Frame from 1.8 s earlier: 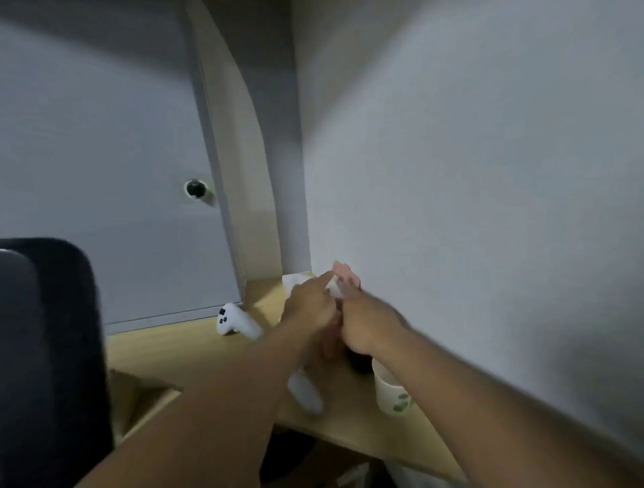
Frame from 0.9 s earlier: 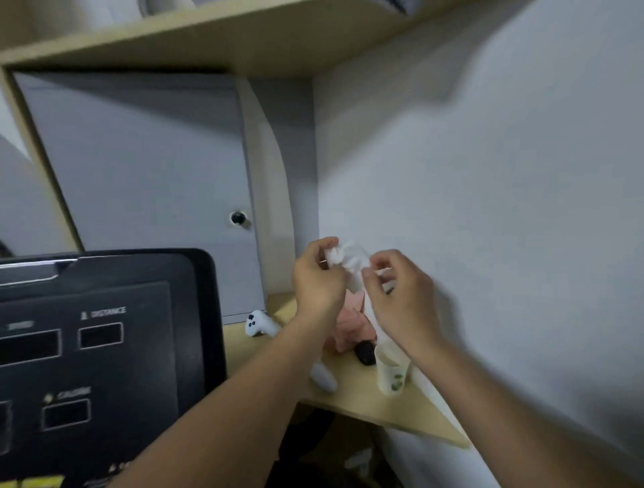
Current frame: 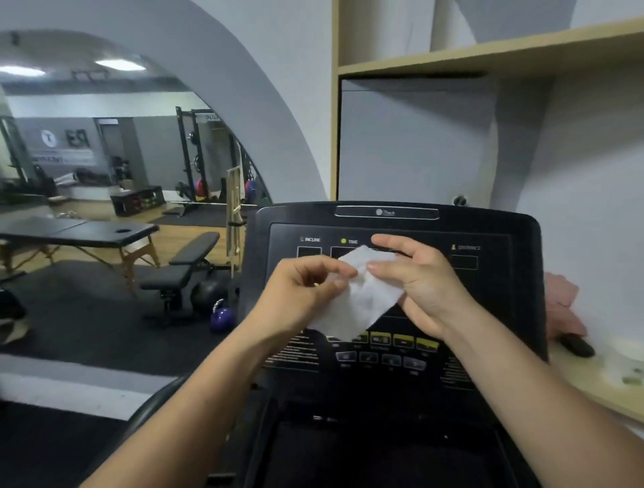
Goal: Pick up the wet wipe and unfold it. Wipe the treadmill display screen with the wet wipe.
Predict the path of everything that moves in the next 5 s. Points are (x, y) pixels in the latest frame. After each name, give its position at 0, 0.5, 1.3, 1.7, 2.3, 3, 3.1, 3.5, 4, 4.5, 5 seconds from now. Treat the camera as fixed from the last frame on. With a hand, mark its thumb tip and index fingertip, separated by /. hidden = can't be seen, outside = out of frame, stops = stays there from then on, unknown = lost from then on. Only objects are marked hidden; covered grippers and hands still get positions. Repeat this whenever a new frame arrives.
white wet wipe: (357, 294) (279, 283) (293, 223) (287, 227) (285, 219) (295, 220) (297, 219) (306, 215) (318, 229) (331, 236) (344, 221)
left hand: (348, 282)/(356, 276) (259, 270)/(272, 267) (280, 248)/(282, 216) (280, 242)/(279, 210) (284, 239)/(273, 206) (297, 236)/(288, 202) (298, 235)/(289, 202) (307, 231)/(298, 198) (317, 248)/(310, 214) (330, 259)/(324, 224) (342, 243)/(337, 209)
right hand: (366, 269)/(369, 241) (292, 258)/(286, 255) (301, 248)/(303, 223) (295, 242)/(296, 214) (293, 239)/(295, 208) (300, 236)/(304, 204) (301, 235)/(305, 203) (312, 233)/(316, 201) (324, 249)/(327, 215) (336, 257)/(342, 226) (348, 244)/(354, 210)

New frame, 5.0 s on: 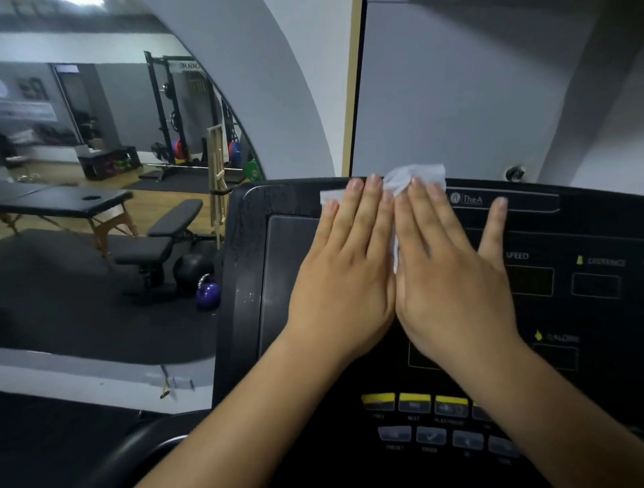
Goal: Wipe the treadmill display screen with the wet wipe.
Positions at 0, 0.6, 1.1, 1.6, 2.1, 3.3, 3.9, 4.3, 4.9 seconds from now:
white wet wipe: (392, 211) (420, 224) (452, 231) (495, 210) (537, 205) (606, 214) (633, 237) outside outside
left hand: (391, 251)/(380, 190) (418, 272)/(410, 210) (454, 283)/(445, 218) (498, 256)/(491, 191) (543, 251)/(534, 185) (623, 265)/(610, 194) (643, 290)/(637, 215) outside outside
right hand: (398, 251)/(408, 193) (426, 274)/(435, 216) (460, 282)/(465, 226) (499, 260)/(512, 203) (536, 256)/(554, 196) (606, 266)/(613, 206) (638, 288)/(640, 229) outside outside

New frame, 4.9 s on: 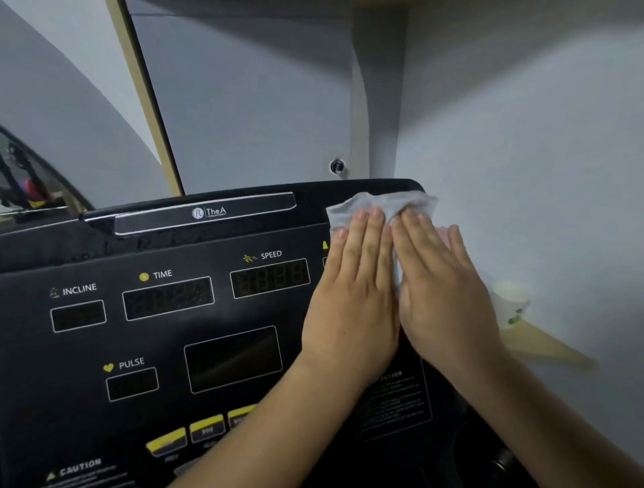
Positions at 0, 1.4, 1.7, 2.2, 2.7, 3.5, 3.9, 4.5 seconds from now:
white wet wipe: (389, 234) (355, 264) (340, 285) (318, 270) (300, 256) (249, 268) (219, 275) (191, 308)
left hand: (395, 282)/(381, 218) (359, 312)/(343, 251) (339, 327)/(326, 267) (313, 302)/(301, 246) (294, 292)/(280, 230) (246, 308)/(225, 245) (217, 316)/(194, 255) (190, 348)/(161, 284)
right hand: (405, 268)/(399, 223) (373, 302)/(367, 248) (365, 320)/(361, 262) (338, 294)/(338, 245) (313, 282)/(314, 227) (269, 295)/(269, 242) (238, 303)/(239, 248) (212, 333)/(216, 276)

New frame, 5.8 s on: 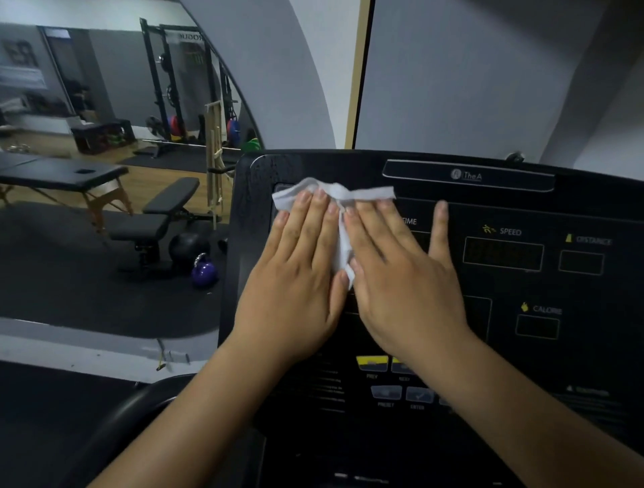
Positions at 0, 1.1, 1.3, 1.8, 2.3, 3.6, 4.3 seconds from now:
white wet wipe: (340, 226) (284, 223) (283, 220) (280, 247) (283, 259) (339, 295) (379, 261)
left hand: (341, 264)/(325, 203) (295, 260)/(264, 202) (293, 257)/(264, 198) (292, 285)/(262, 225) (293, 301)/(264, 238) (347, 333)/(326, 273) (388, 306)/(369, 243)
right hand: (355, 260)/(357, 210) (310, 259)/(305, 204) (303, 254)/(298, 200) (296, 285)/(293, 226) (302, 302)/(297, 238) (356, 335)/(351, 276) (394, 306)/(394, 252)

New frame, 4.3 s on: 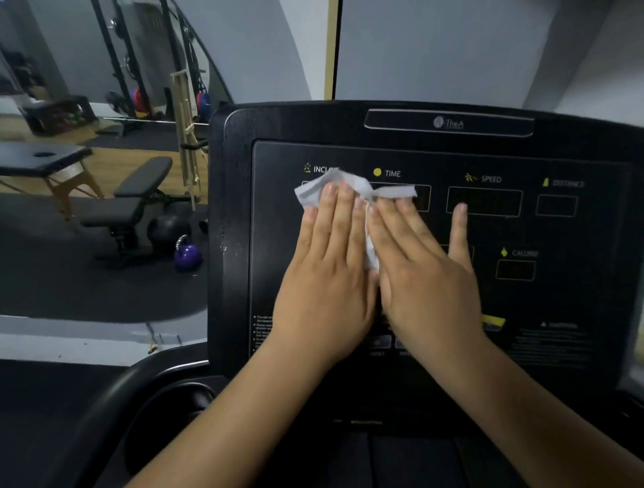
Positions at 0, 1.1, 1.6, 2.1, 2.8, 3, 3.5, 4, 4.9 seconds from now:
white wet wipe: (364, 216) (421, 230) (452, 238) (485, 251) (544, 234) (541, 266) (571, 264) (618, 238) (638, 247)
left hand: (375, 259)/(353, 199) (422, 266)/(411, 205) (448, 275)/(444, 214) (477, 291)/(475, 229) (546, 271)/(541, 207) (537, 301)/(538, 238) (576, 302)/(574, 237) (624, 281)/(627, 215) (640, 284)/outside
right hand: (380, 261)/(378, 207) (434, 263)/(434, 212) (463, 267)/(466, 220) (493, 283)/(497, 233) (546, 258)/(551, 215) (545, 292)/(550, 246) (572, 286)/(577, 249) (621, 258)/(618, 228) outside/(636, 231)

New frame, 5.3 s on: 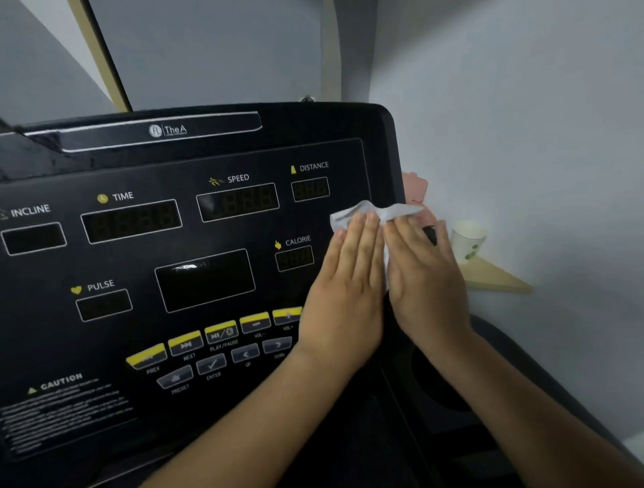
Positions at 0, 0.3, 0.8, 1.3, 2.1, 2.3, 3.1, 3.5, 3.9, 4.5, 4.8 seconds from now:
white wet wipe: (382, 242) (379, 279) (365, 270) (341, 280) (295, 292) (283, 302) (251, 311) (227, 311) (198, 318) (137, 307) (170, 305)
left hand: (381, 277)/(371, 217) (369, 314)/(362, 254) (357, 310)/(354, 252) (322, 321)/(323, 263) (282, 328)/(270, 274) (276, 339)/(262, 283) (241, 351)/(225, 294) (216, 351)/(197, 295) (187, 360)/(165, 302) (126, 354)/(102, 294) (161, 347)/(138, 293)
right hand: (392, 249)/(393, 226) (395, 286)/(389, 255) (383, 273)/(374, 245) (361, 291)/(354, 257) (316, 304)/(315, 264) (299, 328)/(298, 280) (269, 329)/(267, 285) (245, 329)/(242, 284) (222, 341)/(219, 294) (167, 327)/(166, 276) (196, 324)/(196, 279)

